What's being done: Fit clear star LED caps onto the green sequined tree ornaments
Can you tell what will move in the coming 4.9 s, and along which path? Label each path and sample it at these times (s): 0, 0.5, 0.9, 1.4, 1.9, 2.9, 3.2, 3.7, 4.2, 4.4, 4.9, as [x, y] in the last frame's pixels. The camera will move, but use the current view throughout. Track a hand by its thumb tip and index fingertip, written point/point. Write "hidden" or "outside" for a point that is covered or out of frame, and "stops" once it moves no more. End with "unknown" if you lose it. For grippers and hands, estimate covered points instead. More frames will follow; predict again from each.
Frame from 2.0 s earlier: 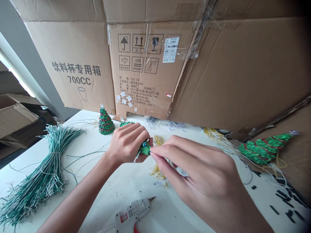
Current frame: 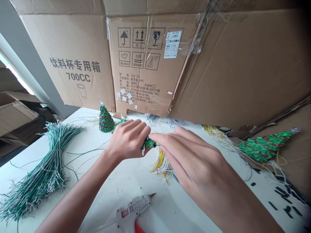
green sequined tree ornament with red garland: [146, 143] [145, 139] [146, 139] [146, 139] [148, 141] [143, 135] [144, 137] [147, 140] [146, 139] [147, 139] [140, 132]
left hand: [150, 136]/[146, 141] [149, 135]/[143, 137] [149, 135]/[142, 136] [150, 136]/[144, 138] [153, 137]/[145, 139] [146, 132]/[141, 136] [148, 134]/[142, 137] [151, 136]/[144, 139] [151, 135]/[143, 139] [152, 137]/[144, 139] [150, 128]/[140, 136]
right hand: [168, 146]/[149, 140] [156, 139]/[166, 142] [165, 137]/[158, 143] [165, 141]/[156, 146] [168, 141]/[154, 139] [169, 132]/[171, 141] [167, 132]/[170, 150] [159, 135]/[162, 141] [161, 142]/[165, 144] [159, 137]/[161, 146] [166, 128]/[167, 134]

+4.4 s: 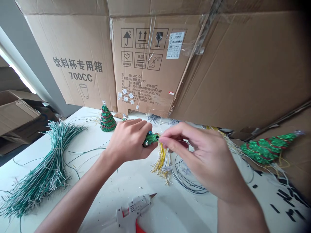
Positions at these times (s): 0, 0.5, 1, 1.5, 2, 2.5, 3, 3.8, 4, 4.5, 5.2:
green sequined tree ornament with red garland: [149, 139] [143, 132] [147, 135] [147, 136] [149, 137] [147, 135] [142, 135] [143, 139] [149, 139] [140, 150] [152, 144]
clear star LED cap with wire leads: hidden hidden [162, 161] [160, 154] [177, 154] [175, 158] [172, 161] [193, 144] [198, 141] [193, 141] [187, 141]
left hand: [154, 136]/[147, 139] [152, 127]/[142, 136] [153, 133]/[144, 138] [155, 134]/[145, 140] [153, 134]/[145, 139] [154, 132]/[144, 138] [155, 129]/[141, 137] [157, 131]/[146, 141] [159, 137]/[147, 143] [158, 132]/[144, 142] [159, 143]/[147, 148]
right hand: [163, 136]/[165, 146] [169, 128]/[171, 134] [164, 134]/[161, 128] [159, 137]/[160, 122] [167, 131]/[170, 142] [169, 129]/[171, 139] [170, 129]/[172, 136] [174, 127]/[173, 132] [175, 130]/[171, 138] [173, 130]/[174, 131] [170, 141]/[165, 133]

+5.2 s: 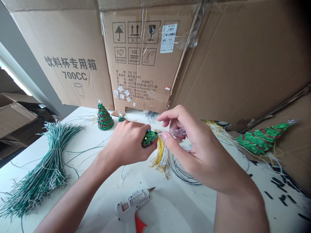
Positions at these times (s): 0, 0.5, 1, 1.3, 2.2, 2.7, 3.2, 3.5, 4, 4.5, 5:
green sequined tree ornament with red garland: [147, 139] [145, 137] [144, 136] [144, 138] [145, 141] [145, 140] [108, 134] [96, 128] [96, 127] [108, 125] [107, 123]
clear star LED cap with wire leads: [179, 133] [174, 120] [158, 123] [157, 123] [157, 133] [156, 131] [65, 77] [64, 89] [66, 92] [68, 94] [65, 94]
left hand: [154, 138]/[142, 143] [154, 135]/[138, 141] [154, 135]/[143, 141] [155, 137]/[141, 144] [150, 143]/[140, 146] [150, 142]/[139, 145] [102, 93]/[105, 106] [83, 89]/[78, 99] [83, 90]/[81, 103] [92, 92]/[89, 103] [88, 91]/[88, 102]
right hand: [163, 135]/[158, 127] [167, 123]/[173, 111] [161, 123]/[157, 115] [161, 122]/[159, 114] [166, 134]/[163, 132] [159, 133]/[161, 133] [148, 128]/[142, 134] [140, 142]/[137, 145] [134, 167]/[135, 170] [122, 162]/[136, 170] [155, 149]/[134, 176]

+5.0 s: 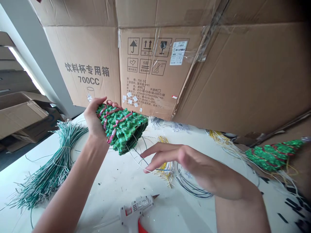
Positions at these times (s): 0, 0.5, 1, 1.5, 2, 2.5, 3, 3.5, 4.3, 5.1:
green sequined tree ornament with red garland: [121, 126] [127, 132] [133, 136] [141, 140] [152, 146] [151, 146] [154, 149] [153, 152] [152, 158] [154, 155]
clear star LED cap with wire leads: [90, 98] [85, 90] [86, 94] [155, 133] [174, 144] [171, 149] [173, 151] [204, 156] [180, 175] [175, 160]
left hand: [109, 97]/[107, 106] [114, 96]/[119, 109] [122, 101]/[129, 117] [151, 134]/[144, 140] [159, 144]/[149, 148] [151, 140]/[148, 142] [155, 142]/[149, 146] [160, 146]/[155, 149] [157, 142]/[157, 153] [157, 148]/[153, 152]
right hand: [171, 152]/[146, 177] [140, 165]/[139, 151] [135, 159]/[133, 153] [185, 133]/[173, 120] [175, 148]/[174, 146] [175, 152]/[170, 151] [178, 155]/[178, 157] [204, 162]/[204, 159] [197, 185]/[180, 181] [184, 162]/[179, 166]

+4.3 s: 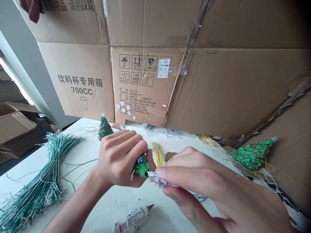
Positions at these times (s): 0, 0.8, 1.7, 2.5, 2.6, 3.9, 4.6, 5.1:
green sequined tree ornament with red garland: [140, 166] [144, 163] [145, 157] [143, 157] [137, 153] [164, 144] [161, 146] [159, 145]
clear star LED cap with wire leads: [158, 179] [158, 166] [154, 157] [155, 156] [140, 142] [143, 136] [145, 136] [146, 134]
left hand: [145, 150]/[146, 161] [146, 156]/[143, 160] [142, 150]/[140, 153] [150, 152]/[145, 158] [151, 144]/[148, 156] [147, 136]/[149, 136] [143, 138]/[146, 142] [141, 134]/[148, 137]
right hand: [169, 185]/[159, 183] [166, 167]/[159, 171] [153, 158]/[159, 176] [151, 168]/[157, 153] [146, 179]/[158, 131] [164, 144]/[163, 136] [155, 145]/[158, 135] [156, 149]/[157, 136]

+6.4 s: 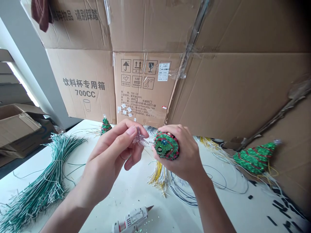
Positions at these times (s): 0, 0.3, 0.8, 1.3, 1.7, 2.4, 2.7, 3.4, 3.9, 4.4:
green sequined tree ornament with red garland: [166, 146] [163, 147] [162, 148] [162, 148] [162, 147] [160, 148] [159, 150] [155, 159] [148, 180] [154, 181]
clear star LED cap with wire leads: [139, 137] [139, 140] [141, 144] [148, 146] [149, 145] [143, 137] [143, 137] [142, 138] [139, 131] [138, 129]
left hand: [137, 125]/[146, 142] [138, 124]/[147, 142] [140, 127]/[149, 145] [145, 133]/[152, 147] [146, 136]/[152, 147] [146, 135]/[145, 143] [145, 132]/[145, 141] [144, 132]/[151, 141] [140, 127]/[146, 140] [131, 115]/[133, 128]
right hand: [156, 146]/[160, 134] [155, 147]/[157, 136] [152, 148]/[155, 135] [153, 149]/[155, 134] [154, 148]/[156, 135] [158, 152]/[157, 141] [158, 156]/[156, 142] [150, 168]/[149, 154] [137, 194]/[137, 167] [141, 182]/[147, 170]

